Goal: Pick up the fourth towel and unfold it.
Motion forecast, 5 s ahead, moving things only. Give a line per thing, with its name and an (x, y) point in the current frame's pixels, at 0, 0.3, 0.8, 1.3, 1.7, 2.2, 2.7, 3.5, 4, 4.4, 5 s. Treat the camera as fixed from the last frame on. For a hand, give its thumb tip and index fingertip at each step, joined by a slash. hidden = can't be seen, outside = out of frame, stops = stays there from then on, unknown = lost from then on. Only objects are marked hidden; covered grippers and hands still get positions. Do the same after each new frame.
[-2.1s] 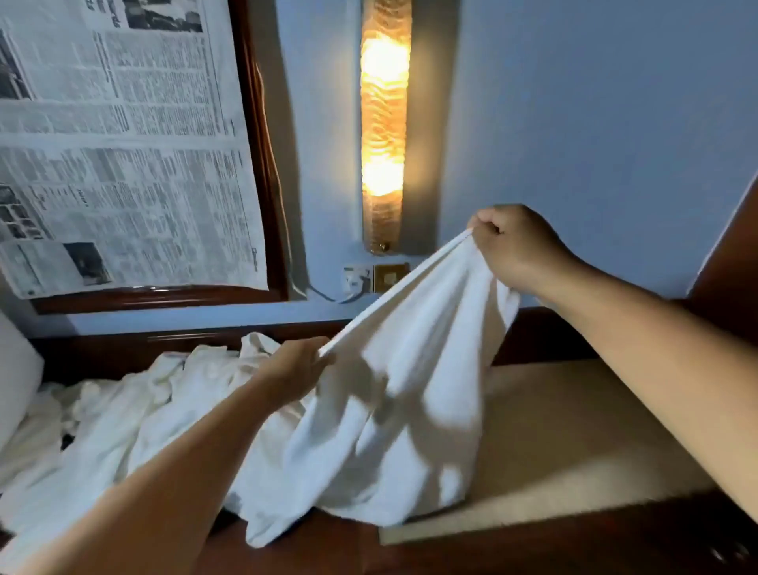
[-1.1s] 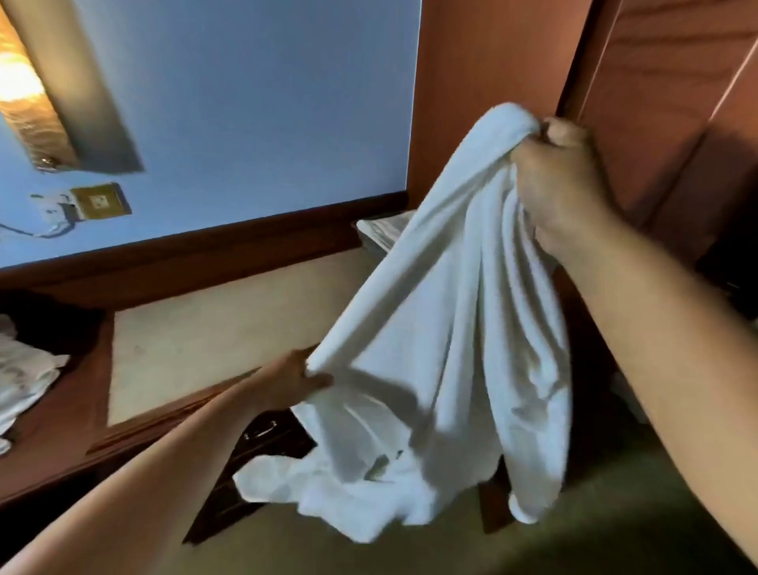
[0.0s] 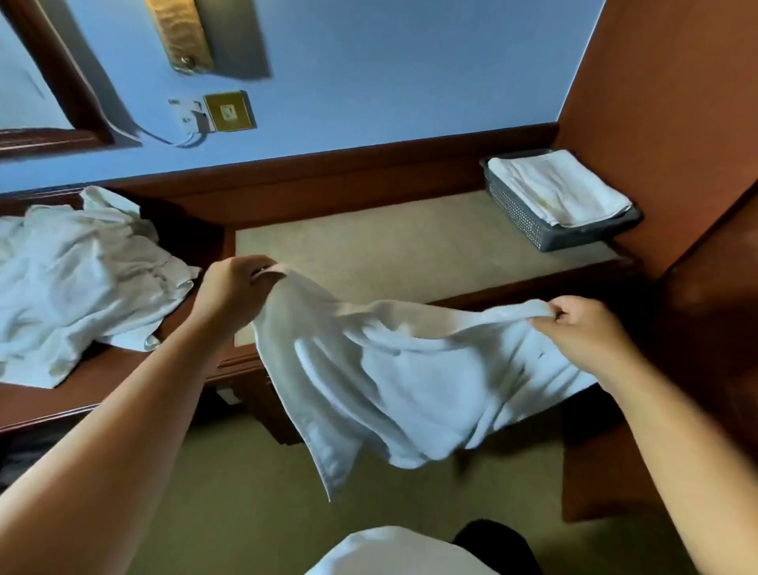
white towel: (415, 379) (453, 378) (566, 386) (618, 335) (665, 299) (670, 322) (667, 300) (506, 319) (462, 334) (526, 326) (585, 346)
left hand: (280, 271)/(276, 277) (440, 256)/(426, 255) (453, 227)/(466, 228) (499, 181)/(514, 170) (626, 155)/(638, 157) (634, 187)/(640, 183) (645, 159)/(662, 136) (333, 319)/(329, 306) (267, 311)/(277, 301) (529, 229)/(515, 234) (585, 189)/(581, 208)
right hand: (528, 321)/(540, 328) (423, 295)/(435, 296) (582, 293)/(570, 268) (660, 213)/(679, 160) (677, 146)/(680, 138) (652, 167)/(655, 157) (667, 139)/(698, 133) (611, 184)/(610, 188) (579, 197)/(575, 195) (529, 196)/(525, 184) (576, 240)/(564, 237)

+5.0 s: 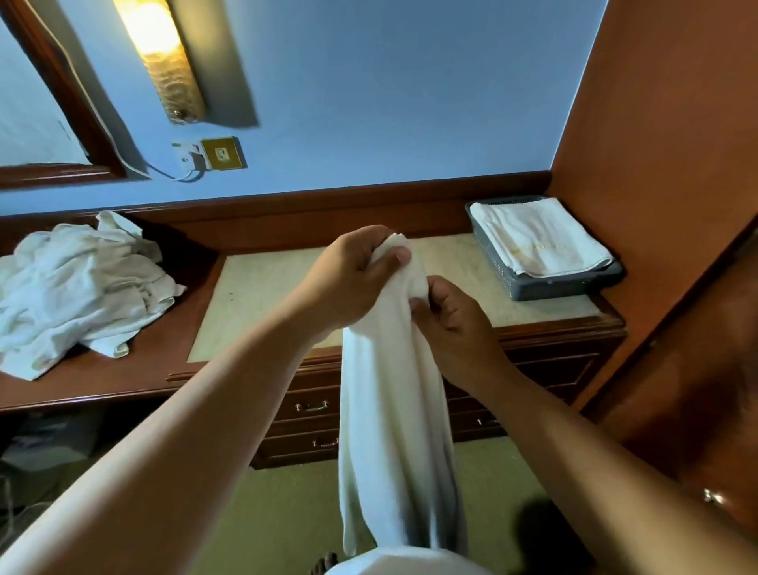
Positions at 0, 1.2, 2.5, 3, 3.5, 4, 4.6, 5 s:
white towel: (394, 409) (336, 358) (434, 374) (370, 393) (405, 401) (475, 359) (378, 347) (337, 364)
left hand: (407, 247)/(402, 265) (334, 223)/(342, 215) (435, 289)/(444, 278) unknown
right hand: (409, 297)/(401, 293) (401, 349)/(412, 329) (435, 311)/(421, 301) (411, 346)/(406, 288) (410, 315)/(407, 325) (453, 253)/(444, 277) (434, 309)/(453, 299) (451, 341)/(463, 329)

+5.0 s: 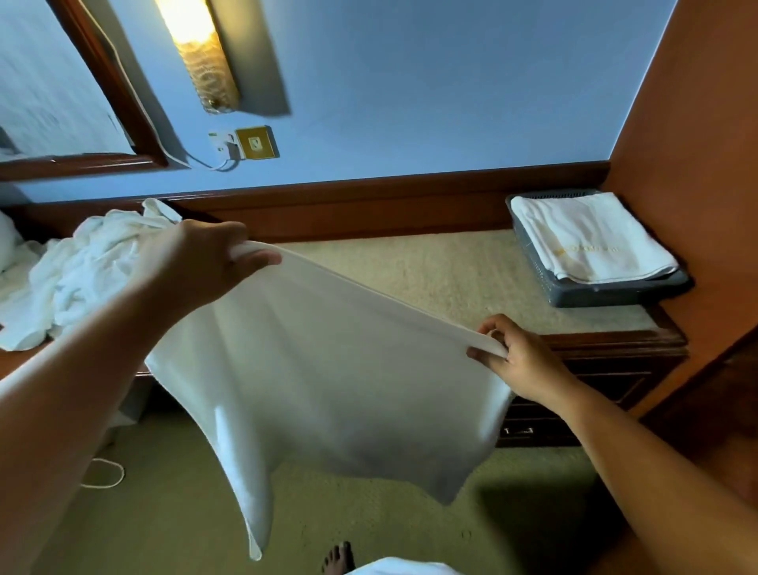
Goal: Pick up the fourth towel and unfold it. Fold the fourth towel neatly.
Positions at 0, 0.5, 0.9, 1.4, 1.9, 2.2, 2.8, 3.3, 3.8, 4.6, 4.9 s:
white towel: (338, 373) (359, 386) (343, 331) (350, 271) (355, 285) (351, 278) (354, 295) (355, 290) (357, 291) (338, 293) (335, 291)
left hand: (282, 256)/(236, 255) (220, 335)/(179, 328) (232, 281)/(205, 282) (269, 215)/(256, 216) (317, 258)/(308, 246) (318, 261)/(308, 247) (317, 259)/(308, 247) (352, 329)/(350, 313) (347, 348)/(347, 334) (247, 349)/(231, 347) (240, 345)/(237, 348)
right hand: (467, 355)/(482, 341) (503, 337)/(510, 336) (459, 268)/(475, 268) (428, 211)/(439, 209) (390, 255)/(402, 245) (394, 259)/(407, 245) (393, 257)/(405, 243) (450, 325)/(457, 313) (486, 334)/(494, 332) (330, 360)/(332, 346) (313, 355)/(316, 341)

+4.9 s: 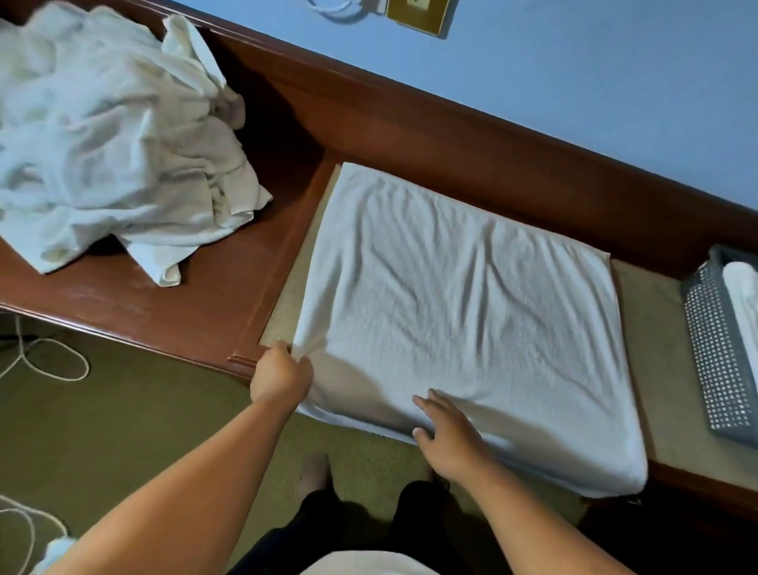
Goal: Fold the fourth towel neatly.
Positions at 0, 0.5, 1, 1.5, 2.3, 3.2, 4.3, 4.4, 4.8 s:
white towel: (468, 332) (463, 330) (494, 334) (532, 349) (537, 349) (536, 354) (516, 317) stops
left hand: (304, 359)/(296, 357) (297, 356)/(285, 363) (372, 367)/(365, 338) (494, 466)/(509, 452) (425, 436)/(380, 425) (384, 477)/(370, 447) (452, 201)/(460, 202) (451, 207)/(450, 211) (456, 188)/(443, 189)
right hand: (415, 425)/(416, 391) (403, 413)/(401, 388) (445, 393)/(440, 376) (556, 425)/(546, 410) (527, 422)/(541, 447) (519, 457)/(525, 458) (511, 239)/(515, 247) (510, 239)/(513, 246) (521, 222)/(527, 225)

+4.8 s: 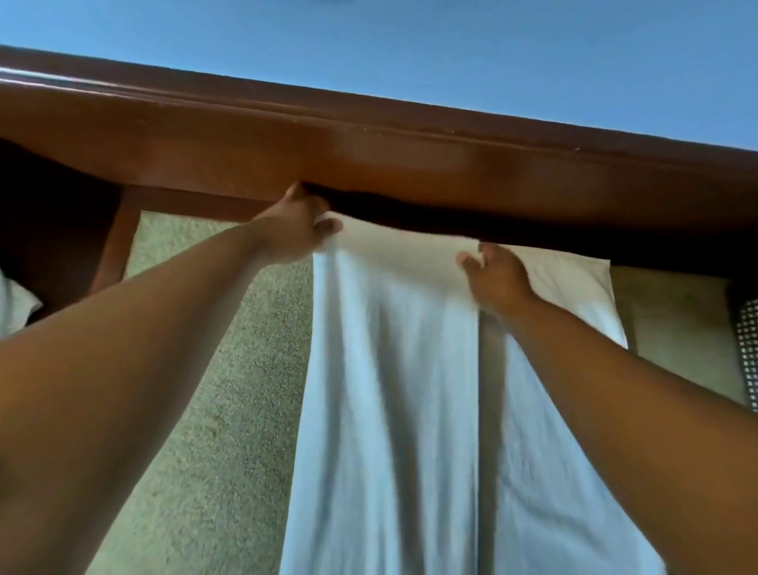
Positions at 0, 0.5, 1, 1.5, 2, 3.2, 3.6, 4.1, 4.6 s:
white towel: (456, 415) (451, 393) (452, 439) (477, 493) (492, 505) (490, 549) outside (393, 527) (399, 487)
left hand: (338, 220)/(327, 216) (343, 222)/(317, 218) (333, 380)/(299, 362) outside outside outside outside outside outside
right hand: (460, 250)/(476, 243) (462, 243)/(471, 246) (457, 359)/(478, 338) outside/(473, 572) outside outside outside outside outside/(439, 574)

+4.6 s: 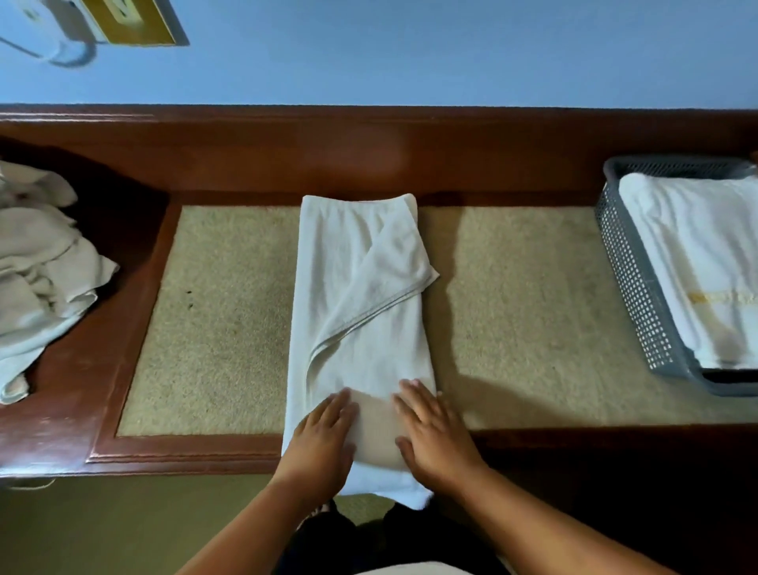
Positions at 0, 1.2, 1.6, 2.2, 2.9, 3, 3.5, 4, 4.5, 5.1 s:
white towel: (361, 344) (362, 307) (366, 345) (362, 336) (344, 469) (344, 498) outside outside outside (355, 471)
left hand: (350, 458)/(354, 417) (348, 240)/(322, 209) (324, 395)/(303, 355) (339, 464)/(280, 467) outside outside outside outside outside (301, 456)/(286, 451)
right hand: (401, 447)/(398, 408) (403, 236)/(422, 215) (431, 358)/(435, 335) (403, 472)/(414, 473) outside outside outside outside outside (460, 402)/(469, 379)

